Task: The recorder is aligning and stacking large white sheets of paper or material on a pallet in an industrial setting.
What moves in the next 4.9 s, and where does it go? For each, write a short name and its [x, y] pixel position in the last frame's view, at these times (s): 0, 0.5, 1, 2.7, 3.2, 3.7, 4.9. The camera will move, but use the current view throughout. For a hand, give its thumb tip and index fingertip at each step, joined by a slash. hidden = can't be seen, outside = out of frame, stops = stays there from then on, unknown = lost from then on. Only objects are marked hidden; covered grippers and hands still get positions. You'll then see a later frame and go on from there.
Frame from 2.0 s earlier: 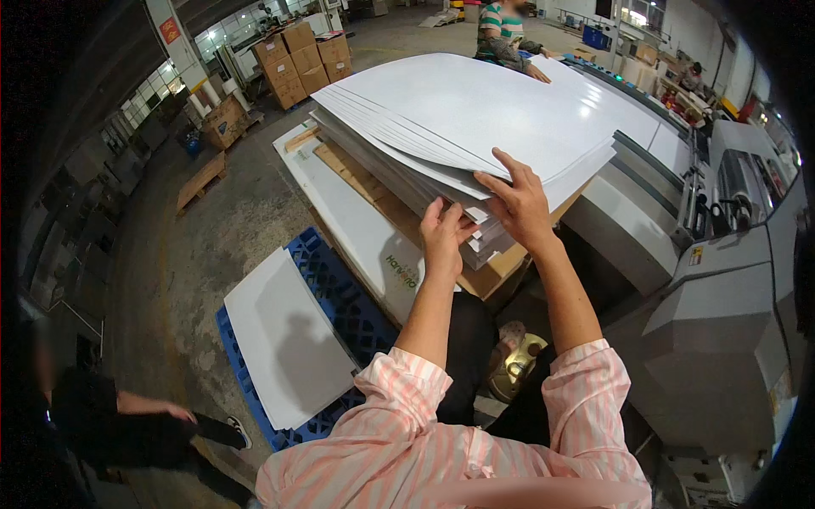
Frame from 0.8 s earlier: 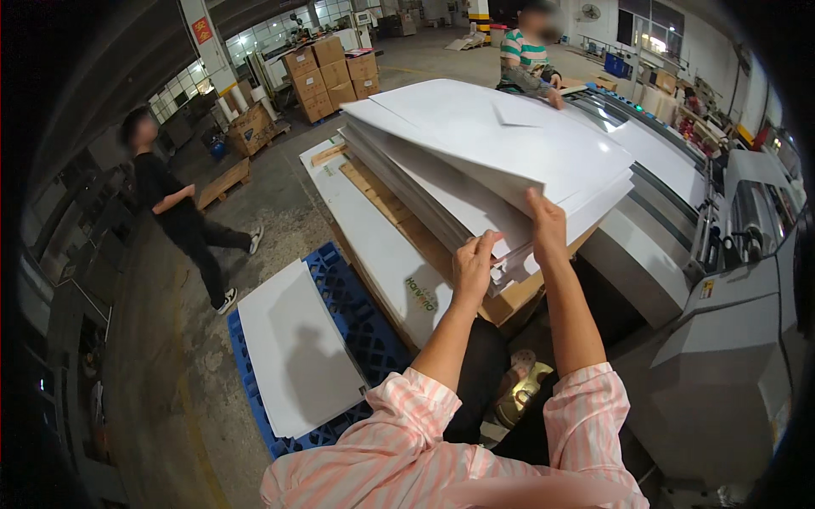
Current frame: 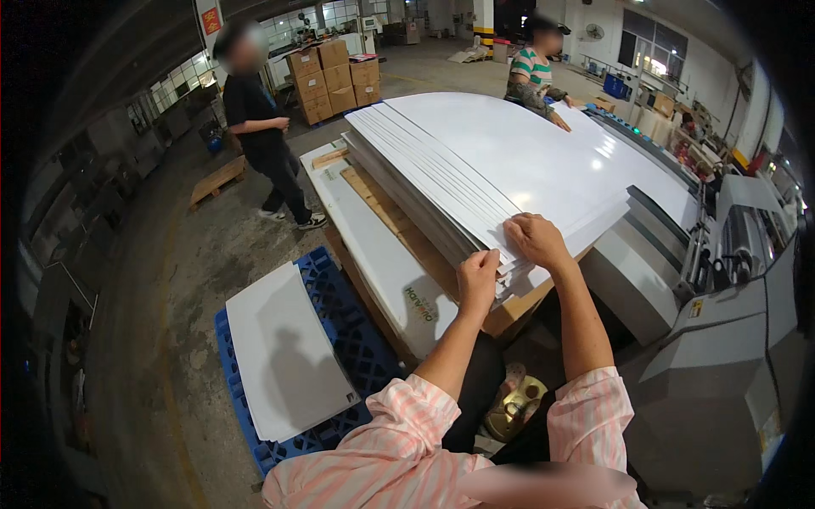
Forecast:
bunch of large white paper sheets: [486, 159] [479, 159] [474, 157] [492, 162] [499, 175] [506, 177] [506, 177]
right hand: [510, 223]/[509, 224] [505, 234]/[506, 226] [519, 231]/[519, 223] [557, 281]/[558, 272] [620, 425]/[617, 399] [611, 416]/[617, 417] [603, 401]/[609, 416]

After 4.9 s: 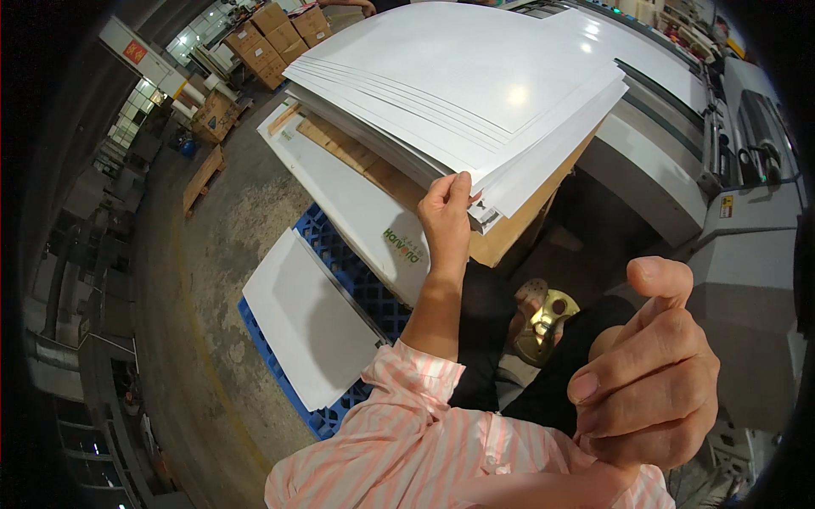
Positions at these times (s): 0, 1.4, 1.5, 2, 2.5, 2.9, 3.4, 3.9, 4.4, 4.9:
bunch of large white paper sheets: [448, 76] [440, 71] [441, 69] [444, 68] [432, 67] [434, 63] [433, 45] [420, 60] [432, 51] [431, 63]
left hand: [462, 175]/[471, 176] [464, 178]/[472, 179] [463, 177]/[472, 178] [466, 176]/[475, 180] [446, 174]/[427, 157] [446, 168]/[433, 158] [464, 173]/[473, 185] [466, 176]/[474, 182] [476, 177]/[477, 165] [467, 177]/[462, 161]
right hand: [575, 450]/[598, 445] [494, 152]/[495, 147] [499, 149]/[500, 146] [480, 170]/[478, 162] [485, 158]/[474, 144] [482, 155]/[474, 138] [507, 95]/[496, 105] [473, 148]/[468, 139] [489, 123]/[488, 135] [482, 156]/[466, 140]

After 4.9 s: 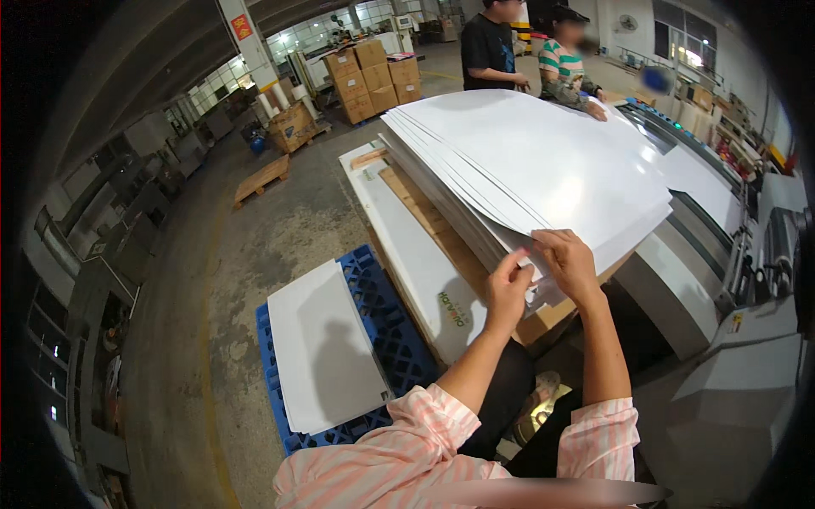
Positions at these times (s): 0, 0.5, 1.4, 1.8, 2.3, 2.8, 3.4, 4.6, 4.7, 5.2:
bunch of large white paper sheets: [528, 160] [533, 162] [533, 160] [528, 161] [535, 147] [532, 161] [533, 163] [554, 152] [552, 151] [535, 160]
left hand: [530, 264]/[528, 250] [518, 251]/[510, 241] [518, 250]/[528, 261] [527, 256]/[535, 268] [531, 265]/[532, 276] [525, 255]/[528, 246] [514, 253]/[501, 236] [520, 254]/[527, 263] [524, 257]/[528, 269] [517, 250]/[529, 250]
right hand: [547, 250]/[538, 234] [559, 259]/[543, 242] [550, 248]/[547, 238] [547, 249]/[542, 233] [557, 221]/[553, 212] [541, 241]/[542, 230] [556, 248]/[539, 230] [573, 213]/[563, 213] [564, 220]/[558, 216] [539, 251]/[541, 234]

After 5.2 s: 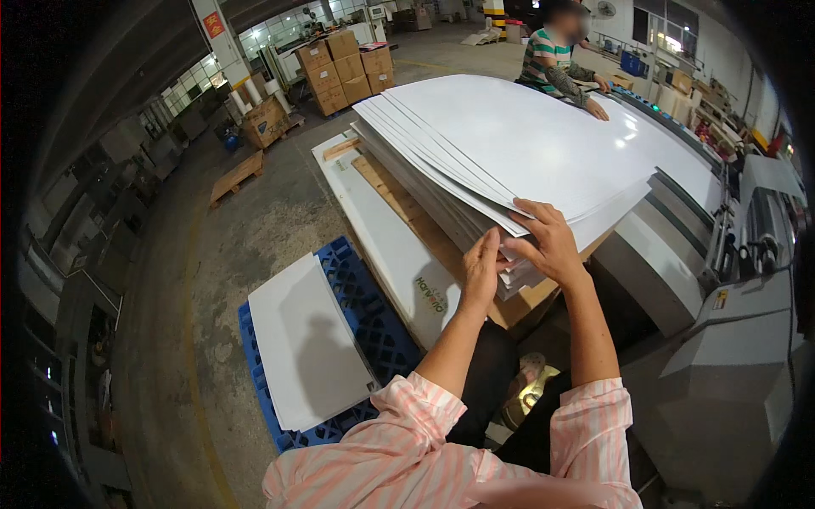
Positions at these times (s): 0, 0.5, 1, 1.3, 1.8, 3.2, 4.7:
bunch of large white paper sheets: [509, 143] [508, 144] [508, 149] [520, 148] [509, 148] [513, 145] [540, 162]
left hand: [495, 234]/[507, 233] [506, 250]/[487, 226] [498, 244]/[495, 231] [504, 252]/[501, 237] [513, 267]/[507, 244] [490, 227]/[481, 221] [496, 238]/[504, 242]
right hand: [517, 233]/[519, 216] [530, 225]/[523, 215] [518, 240]/[516, 224] [518, 230]/[518, 214] [529, 225]/[522, 213] [524, 226]/[521, 210] [518, 258]/[521, 241]

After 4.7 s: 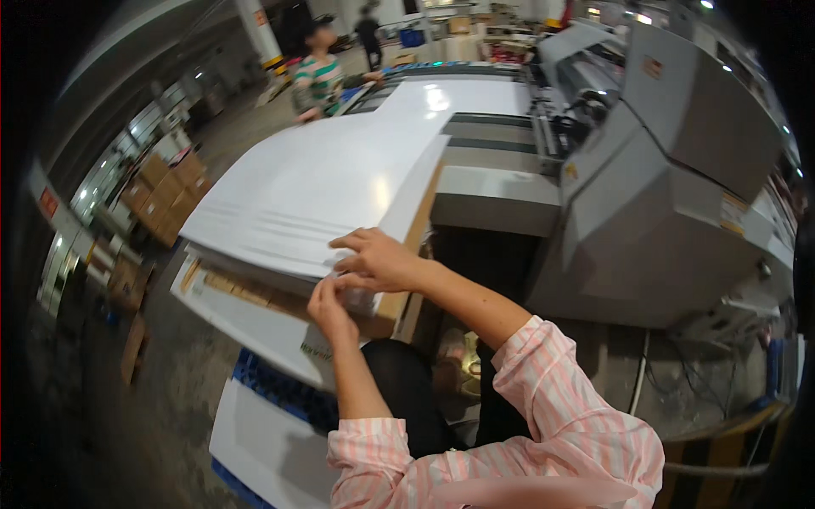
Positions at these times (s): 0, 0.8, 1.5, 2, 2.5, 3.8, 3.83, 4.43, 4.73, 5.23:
bunch of large white paper sheets: [318, 193] [343, 176] [335, 172] [336, 174] [334, 175] [335, 175] [334, 175] [327, 178] stops
left hand: [326, 277]/[336, 275] [311, 249]/[315, 251] [314, 245]/[318, 247] [312, 243]/[317, 248] [309, 249]/[313, 250] [310, 253]/[318, 255] stops
right hand: [345, 283]/[341, 267] [453, 336]/[455, 327] [455, 341]/[460, 333] [450, 348]/[455, 340] [448, 351]/[455, 341] [440, 354]/[445, 346] stops

